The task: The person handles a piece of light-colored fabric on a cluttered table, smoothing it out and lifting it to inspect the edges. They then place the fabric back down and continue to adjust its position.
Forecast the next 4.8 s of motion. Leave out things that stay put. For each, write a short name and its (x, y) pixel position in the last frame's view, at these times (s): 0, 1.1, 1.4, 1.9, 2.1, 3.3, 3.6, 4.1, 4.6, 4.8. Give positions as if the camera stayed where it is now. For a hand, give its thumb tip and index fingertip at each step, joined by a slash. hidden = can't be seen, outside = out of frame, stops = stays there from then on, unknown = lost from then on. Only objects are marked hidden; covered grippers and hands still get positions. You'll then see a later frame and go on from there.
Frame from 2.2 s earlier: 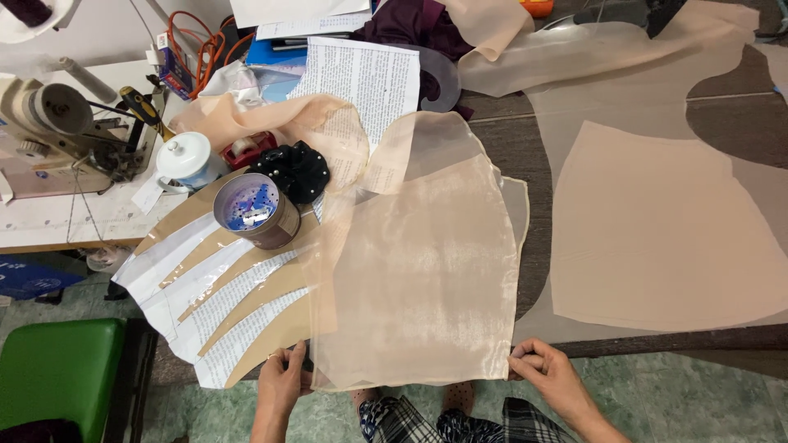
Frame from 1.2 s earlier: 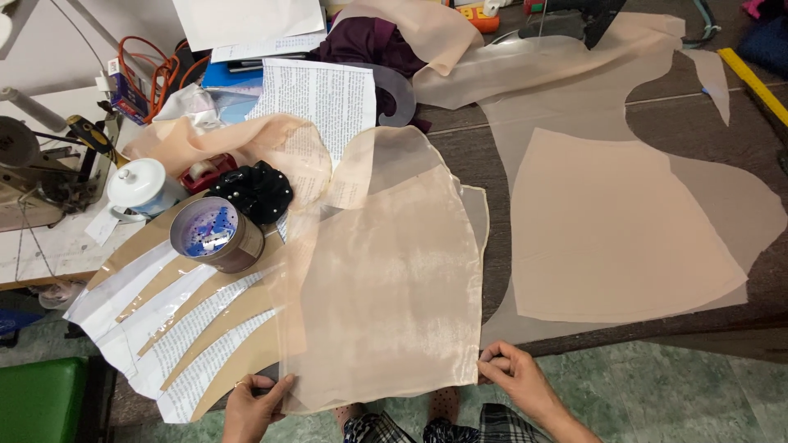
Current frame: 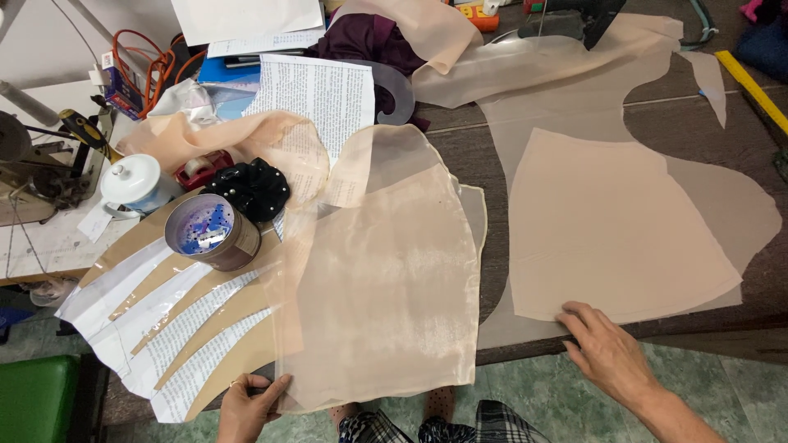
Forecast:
sheer hemmed sleeve piece: (380, 271) (378, 271) (380, 270) (383, 268) (382, 268) (379, 279) (381, 278) (385, 284) (399, 272) (461, 256)
peach trapezoid fabric panel: (379, 298) (376, 298) (378, 297) (381, 295) (381, 296) (375, 303) (379, 302) (384, 308) (396, 294) (444, 269)
peach trapezoid fabric panel: (614, 230) (612, 231) (613, 229) (613, 229) (613, 230) (386, 262) (386, 262) (386, 262) (402, 257) (463, 243)
large sheer peach fabric remnant: (558, 92) (558, 92) (558, 92) (558, 92) (558, 92) (575, 123) (572, 118) (559, 65) (549, 77) (549, 77)
left hand: (286, 374)/(266, 388) (285, 372)/(266, 387) (286, 372)/(266, 387) (286, 371)/(267, 384) (286, 372)/(267, 386) (289, 372)/(265, 387) (292, 374)/(269, 390) (288, 374)/(273, 393) (311, 368)/(303, 371) (342, 310)/(335, 317)
right hand: (568, 343)/(560, 319) (537, 323)/(530, 299) (524, 323)/(527, 297) (534, 312)/(530, 298) (536, 299)/(530, 293) (575, 321)/(574, 296) (604, 304)/(606, 303) (562, 31)/(444, 65) (461, 187)/(464, 184) (538, 185)/(544, 187)

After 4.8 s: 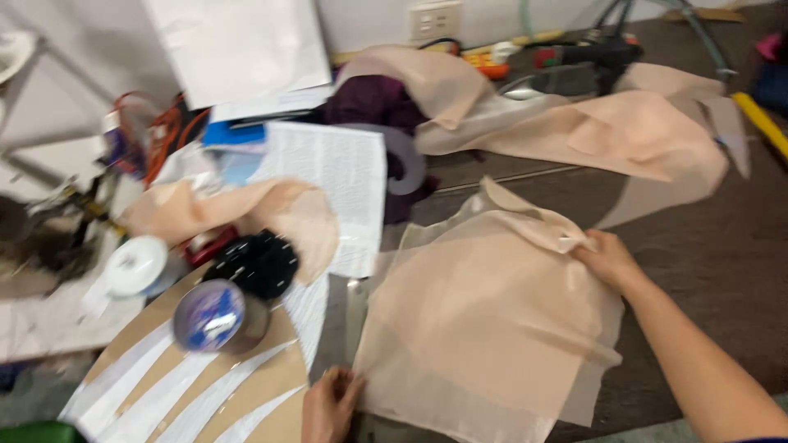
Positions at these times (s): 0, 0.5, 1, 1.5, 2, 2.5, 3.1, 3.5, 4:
sheer hemmed sleeve piece: (486, 317) (568, 332) (602, 289) (590, 292) (584, 295) (587, 299) (583, 301) stops
peach trapezoid fabric panel: (468, 332) (540, 338) (566, 293) (556, 296) stops
peach trapezoid fabric panel: (492, 317) (615, 338) (642, 293) (642, 293) (642, 293) (626, 312) (402, 285) (363, 285) (381, 284)
large sheer peach fabric remnant: (579, 133) (579, 133) (622, 137) (607, 133) (611, 134) (611, 134) (611, 134) (621, 134) (599, 123)
left hand: (362, 379)/(355, 385) (459, 264)/(445, 250) (476, 282)/(445, 272) (480, 278)/(456, 262) (466, 260)/(451, 240) (528, 324)/(493, 307) (314, 289)/(308, 297) (381, 311)/(340, 301) (418, 325)/(401, 322)
right hand: (571, 248)/(576, 249) (690, 263)/(687, 249) (712, 144)/(712, 148) (667, 183)/(672, 173) (784, 113)/(781, 102) (706, 297)/(709, 283) (741, 266)/(737, 266) (682, 214)/(679, 205) (720, 94)/(729, 95)

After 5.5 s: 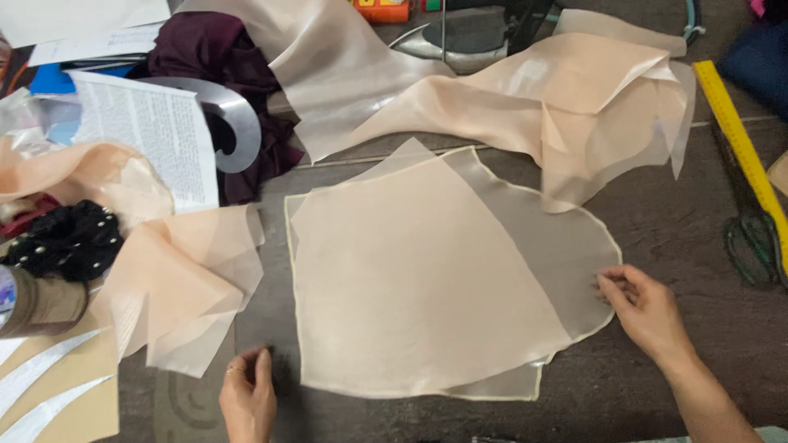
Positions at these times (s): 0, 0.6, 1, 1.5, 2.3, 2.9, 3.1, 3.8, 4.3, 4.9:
left hand: (263, 356)/(263, 351) (300, 369)/(297, 378) (302, 374)/(301, 380) (304, 371)/(298, 369) (289, 365)/(291, 363) (312, 377)/(299, 382) (311, 378)/(303, 384) (309, 377)/(295, 378) (309, 376)/(297, 385) (300, 367)/(291, 370)
right hand: (601, 281)/(598, 279) (554, 314)/(554, 306) (549, 312)/(549, 301) (562, 320)/(565, 310) (548, 311)/(552, 299) (545, 311)/(549, 307) (544, 312)/(549, 311) (543, 308)/(547, 310) (570, 294)/(570, 295) (629, 286)/(638, 286)

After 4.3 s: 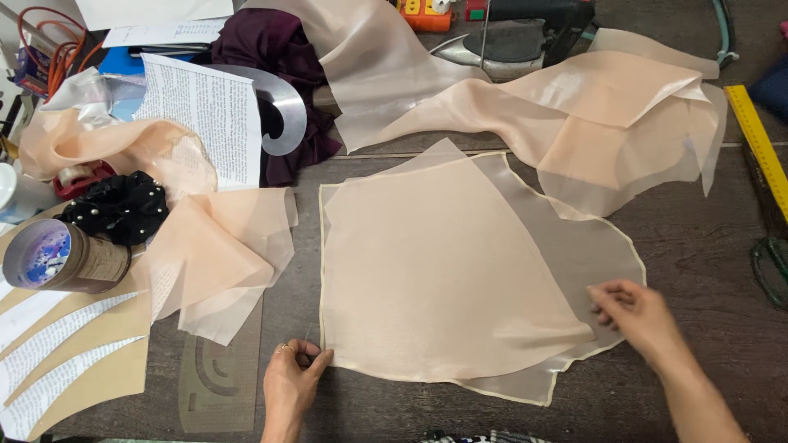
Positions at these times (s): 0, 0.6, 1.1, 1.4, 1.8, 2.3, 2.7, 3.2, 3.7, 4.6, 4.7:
left hand: (329, 353)/(317, 361) (322, 342)/(312, 345) (330, 345)/(319, 345) (332, 345)/(320, 345) (331, 343)/(320, 344) (305, 337)/(310, 339) (333, 345)/(322, 353) (328, 341)/(324, 351) (327, 341)/(318, 348) (330, 342)/(325, 345) (325, 351)/(320, 345)
right hand: (593, 295)/(592, 298) (653, 293)/(662, 295) (606, 351)/(611, 341) (589, 369)/(581, 352) (548, 419)/(528, 416) (577, 334)/(569, 320) (561, 321)/(573, 306) (565, 312)/(568, 306) (568, 304)/(573, 296) (481, 187)/(479, 186) (426, 180)/(427, 179)

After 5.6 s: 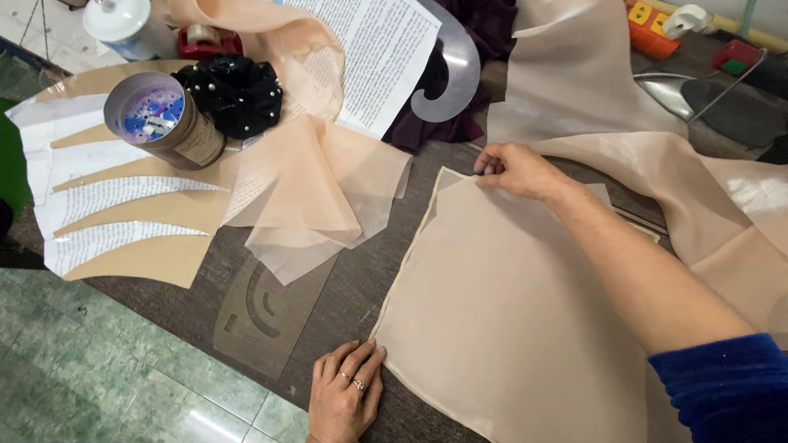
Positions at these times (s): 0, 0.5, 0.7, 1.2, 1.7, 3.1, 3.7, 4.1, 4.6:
left hand: (382, 370)/(382, 348) (381, 370)/(383, 350) (381, 370)/(383, 349) (381, 369)/(384, 349) (392, 382)/(398, 356) stops
right hand: (479, 183)/(479, 177) (479, 176)/(481, 176) (481, 174)/(481, 175) (476, 174)/(480, 174) (482, 164)/(477, 163) (520, 157)/(514, 158) (603, 192)/(612, 185) (604, 196)/(602, 195) (600, 185)/(606, 182)

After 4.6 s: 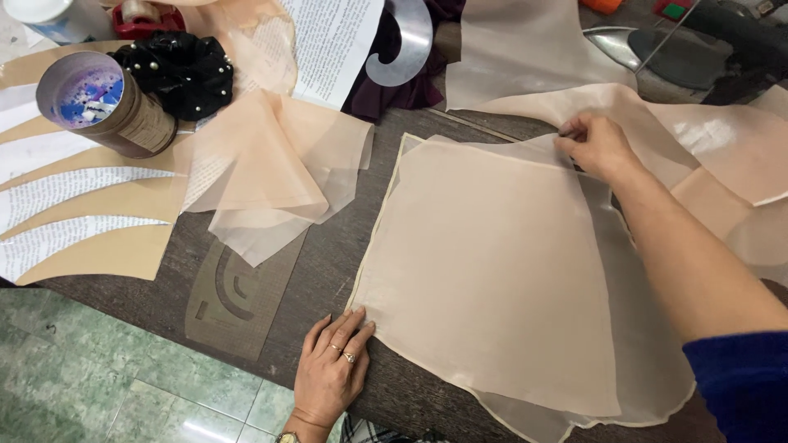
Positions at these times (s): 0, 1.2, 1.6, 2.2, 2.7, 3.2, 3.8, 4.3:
left hand: (365, 344)/(374, 324) (423, 275)/(420, 228) stops
right hand: (557, 141)/(564, 138) (607, 366)/(617, 357) (623, 350)/(629, 348) (647, 347)/(667, 316) (642, 353)/(657, 323) (591, 364)/(601, 360) (598, 361)/(603, 361) (591, 311)/(587, 302)

